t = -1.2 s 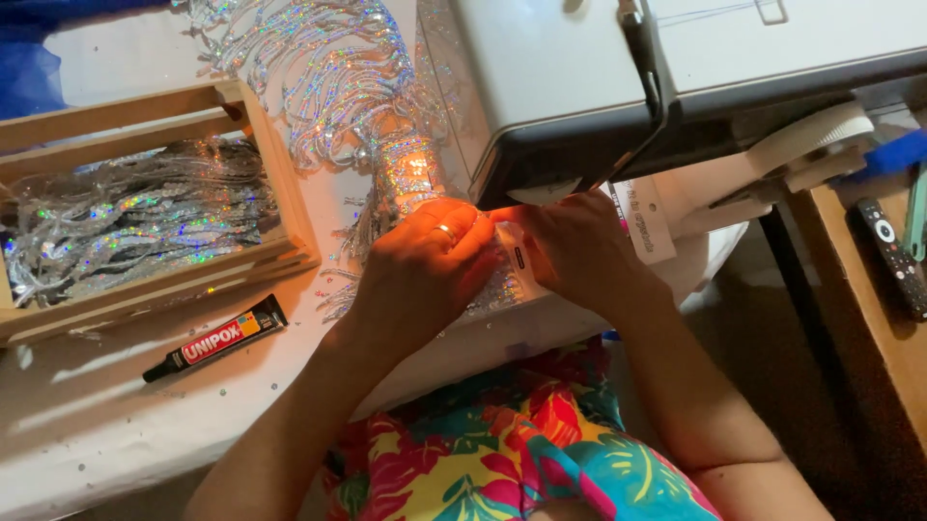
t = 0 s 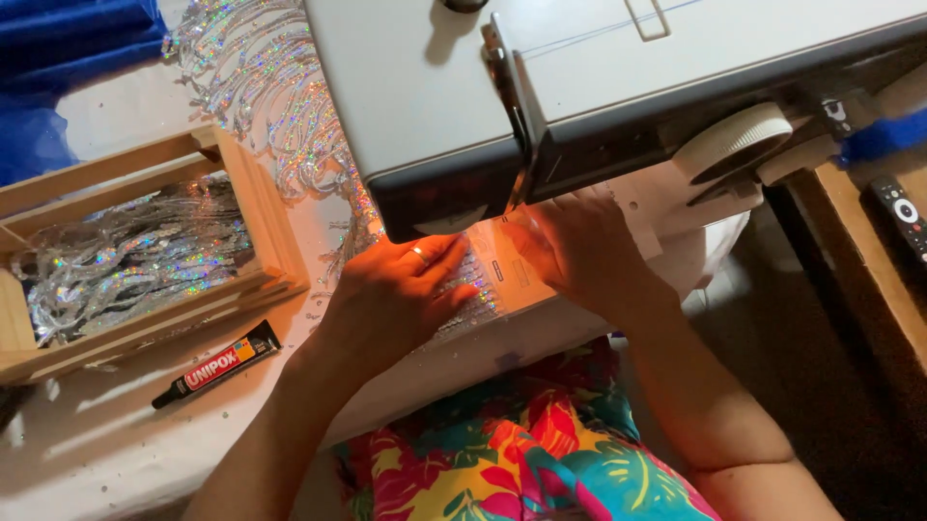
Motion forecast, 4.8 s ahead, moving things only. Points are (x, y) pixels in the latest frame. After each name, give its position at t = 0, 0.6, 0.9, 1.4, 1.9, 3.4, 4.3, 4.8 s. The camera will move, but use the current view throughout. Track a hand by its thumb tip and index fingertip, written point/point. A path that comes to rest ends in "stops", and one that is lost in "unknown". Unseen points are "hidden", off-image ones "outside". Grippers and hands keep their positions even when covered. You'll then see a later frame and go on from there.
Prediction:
silver sequin fringe trim: (380, 232) (373, 232) (366, 234) (365, 235) (365, 229) (377, 239) (403, 240) (421, 246)
left hand: (471, 279)/(463, 240) (468, 280)/(464, 240) (464, 278)/(464, 236) (471, 283)/(461, 248) (476, 295)/(456, 250) (480, 287)/(459, 247) (457, 297)/(489, 275) (467, 318)/(488, 293)
right hand: (521, 222)/(540, 233) (522, 204)/(548, 213) (515, 192)/(537, 193) (501, 210)/(521, 199) (514, 214)/(526, 204) (515, 356)/(523, 339) (514, 361)/(522, 354) (520, 363)/(525, 354)

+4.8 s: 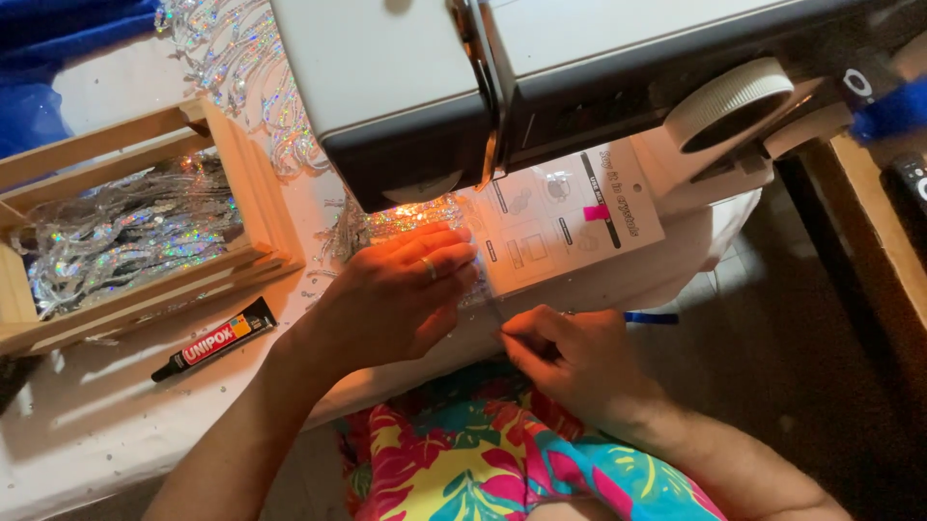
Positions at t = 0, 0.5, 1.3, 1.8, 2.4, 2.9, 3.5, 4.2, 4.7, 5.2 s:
silver sequin fringe trim: (403, 224) (404, 232) (402, 238) (392, 230) (383, 237) (372, 236) (377, 232) (377, 227) stops
white printed packaging card in plastic: (536, 232) (536, 232) (536, 232) (525, 237) (525, 245) (539, 261) (646, 373) (612, 240) hidden hidden
left hand: (451, 299)/(471, 274) (488, 312)/(479, 285) (487, 314)/(482, 296) (439, 263)/(442, 265) (361, 214)/(376, 236) (326, 195)/(336, 227) (334, 201)/(331, 249) (426, 266)/(431, 262) (419, 259)/(422, 263) (389, 244)/(398, 246)
right hand: (506, 346)/(511, 337) (507, 352)/(511, 346) (516, 325)/(516, 308) (496, 317)/(495, 275) (510, 293)/(493, 276) (530, 317)/(513, 298) (663, 401)/(642, 367) (628, 213)/(613, 159) (557, 179)/(555, 158) (486, 254)/(477, 214)

